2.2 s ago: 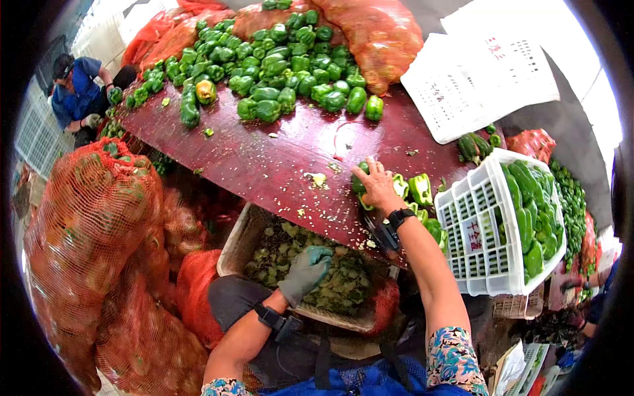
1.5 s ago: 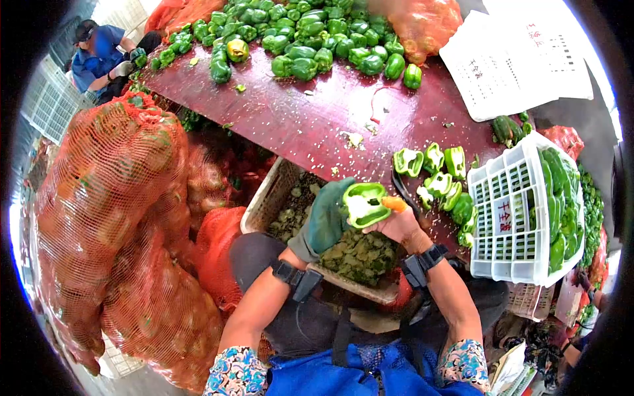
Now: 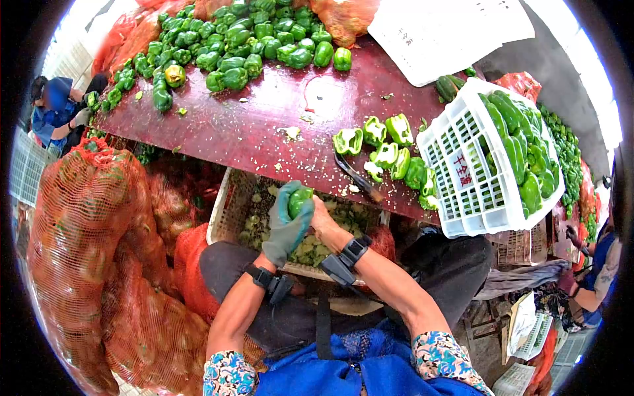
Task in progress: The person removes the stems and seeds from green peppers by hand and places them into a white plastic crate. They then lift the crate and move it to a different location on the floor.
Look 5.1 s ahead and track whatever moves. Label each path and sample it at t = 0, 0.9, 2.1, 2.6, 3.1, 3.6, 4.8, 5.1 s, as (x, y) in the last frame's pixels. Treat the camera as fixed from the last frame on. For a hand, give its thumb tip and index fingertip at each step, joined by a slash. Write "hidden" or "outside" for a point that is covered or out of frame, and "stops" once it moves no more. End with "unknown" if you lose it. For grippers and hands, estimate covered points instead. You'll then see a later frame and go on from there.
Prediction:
green pepper half: (300, 202) (273, 196) (307, 211) (301, 202) (296, 196) (292, 196) (316, 211) (324, 211)
pale pepper core with stem: hidden (306, 229) (310, 121) stops
left hand: (309, 203)/(299, 185) (283, 193)/(282, 185) (294, 196)/(301, 188) (291, 193)/(297, 181) (285, 197)/(297, 186) (277, 200)/(273, 178) (301, 196)/(313, 187) (306, 204)/(312, 185)
right hand: (298, 195)/(292, 200) (303, 217)/(302, 203) (311, 196)/(312, 196) (297, 205)/(301, 200) (295, 202)/(296, 203) (305, 213)/(316, 214) (337, 198)/(311, 201) (347, 200)/(323, 200)

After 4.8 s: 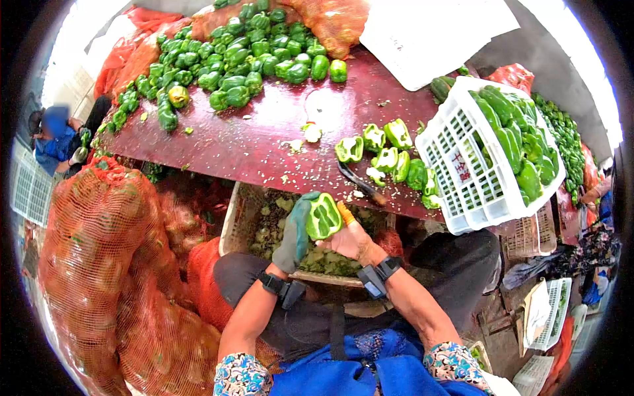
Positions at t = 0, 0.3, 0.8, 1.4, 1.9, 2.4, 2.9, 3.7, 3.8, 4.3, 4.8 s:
green pepper half: (323, 217) (331, 216) (314, 219) (322, 209) (329, 233) (462, 224) (557, 172) hidden hidden hidden hidden
green pepper half: (349, 149) (349, 149) (349, 149) (349, 149) (349, 149) (349, 149) (349, 149) (349, 149) (349, 149) (326, 166) (297, 213)
left hand: (307, 203)/(319, 194) (313, 209)/(318, 192) (314, 214)/(313, 198) (309, 208)/(312, 198) (321, 219)/(334, 209) (320, 216)/(337, 213) (312, 217)/(329, 217) (314, 208)/(329, 207) (314, 209)/(328, 207) (290, 190)/(307, 182) (285, 198)/(302, 186)
right hand: (342, 203)/(318, 208) (352, 204)/(329, 207) (322, 222)/(321, 213) (317, 223)/(319, 220) (344, 214)/(323, 223) (484, 210)/(456, 199) (569, 163)/(568, 157) (405, 176)/(404, 166) (371, 167)/(373, 156) (339, 181)/(333, 167) (300, 219)/(299, 213)

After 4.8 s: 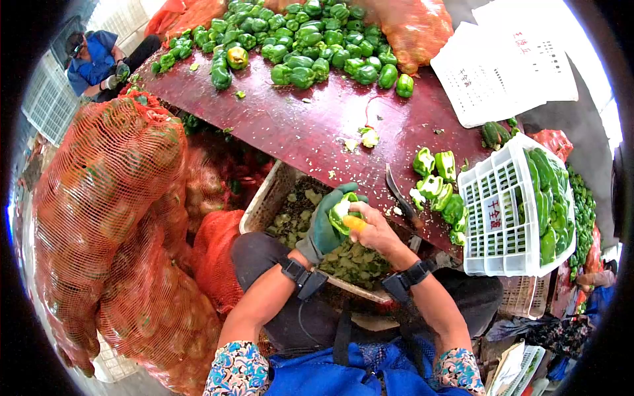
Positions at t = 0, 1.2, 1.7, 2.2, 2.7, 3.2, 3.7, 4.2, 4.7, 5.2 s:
green pepper half: (344, 213) (338, 215) (338, 212) (352, 215) (352, 220) (360, 229) (340, 224) (343, 226) (348, 213) (346, 220)
left hand: (338, 195)/(356, 188) (325, 192)/(344, 188) (323, 188)/(344, 187) (334, 194)/(351, 191) (325, 191)/(350, 187) (330, 193)/(348, 183) (336, 205)/(352, 195) (351, 220)/(353, 194) (352, 212)/(355, 194) (338, 202)/(362, 195)
right hand: (345, 220)/(344, 214) (367, 216)/(363, 218) (368, 218)/(361, 216) (359, 218)/(369, 213) (340, 233)/(348, 206) (375, 229)/(355, 206) (350, 210)/(355, 207) (347, 218)/(340, 221) (355, 216)/(345, 218) (358, 217)/(348, 219)

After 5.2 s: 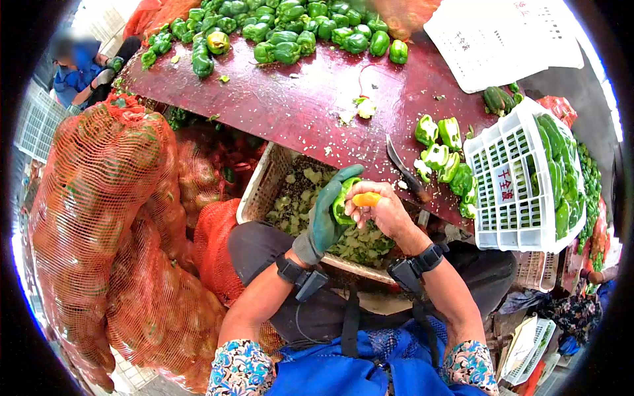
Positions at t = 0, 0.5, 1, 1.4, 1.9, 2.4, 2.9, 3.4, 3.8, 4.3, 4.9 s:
green pepper half: (346, 201) (352, 192) (346, 203) (337, 192) (343, 201) (362, 212) (389, 229) (580, 187) hidden hidden hidden
left hand: (335, 182)/(361, 171) (344, 188)/(356, 174) (346, 187)/(362, 175) (325, 174)/(348, 163) (343, 189)/(355, 176) (375, 207)/(378, 184) (407, 240)/(409, 214) (395, 226)/(400, 211) (389, 222)/(393, 210) (382, 215)/(386, 204) (384, 216)/(391, 211)
right hand: (359, 196)/(348, 200) (353, 201)/(347, 208) (353, 205)/(348, 209) (371, 188)/(372, 184) (348, 210)/(348, 203) (365, 190)/(344, 183) (387, 223)/(384, 213) (582, 189)/(585, 183) (478, 181)/(487, 169) (458, 157)/(461, 158) (454, 163)/(456, 156)

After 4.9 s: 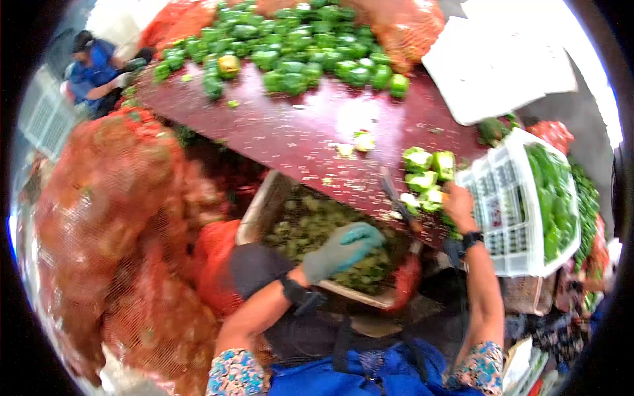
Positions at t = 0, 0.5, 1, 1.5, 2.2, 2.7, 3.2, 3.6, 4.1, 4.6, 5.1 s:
narrow green pepper half: (432, 199) (432, 199) (432, 199) (432, 199) (432, 199) (439, 186) (360, 230) (352, 239) (358, 248) (359, 256) (363, 250)
left hand: (374, 244)/(382, 239) outside outside outside (387, 247)/(392, 238) (367, 216)/(369, 216) (359, 225)/(372, 207) (358, 226)/(367, 224) (362, 227)/(373, 232) (364, 234)/(374, 239) (362, 229)/(377, 235)
right hand: (446, 194)/(448, 187) (451, 193)/(453, 192) (452, 196)/(452, 190) (441, 202)/(444, 194) (449, 186)/(453, 175) (453, 189)/(454, 173) (371, 238)/(373, 220) (359, 243)/(364, 230) (360, 249)/(366, 237) (361, 254)/(363, 237) (374, 237)/(372, 229)

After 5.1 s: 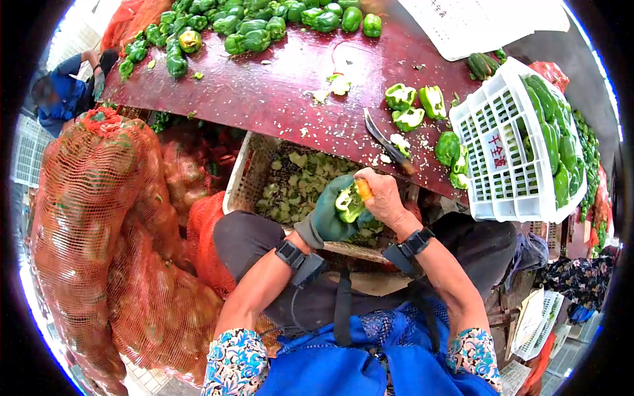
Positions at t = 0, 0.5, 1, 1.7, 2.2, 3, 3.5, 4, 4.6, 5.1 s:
narrow green pepper half: (350, 202) (345, 195) (327, 185) (334, 192) (325, 184) (327, 185) (361, 193) (596, 173) hidden hidden
left hand: (347, 178)/(365, 183) (342, 175)/(356, 159) (312, 162)/(334, 150) (338, 177)/(344, 159) (310, 161)/(332, 149) (310, 171)/(318, 167) (345, 182)/(365, 179) (347, 175)/(375, 173) (346, 177)/(364, 181) (352, 192)/(361, 195)
right hand: (363, 186)/(359, 176) (396, 177)/(388, 167) (364, 171)/(358, 165) (338, 195)/(339, 189) (368, 188)/(370, 191) (330, 202)/(331, 188) (348, 217)/(349, 179) (583, 177)/(581, 158) (613, 181)/(606, 168) (424, 132)/(429, 122)

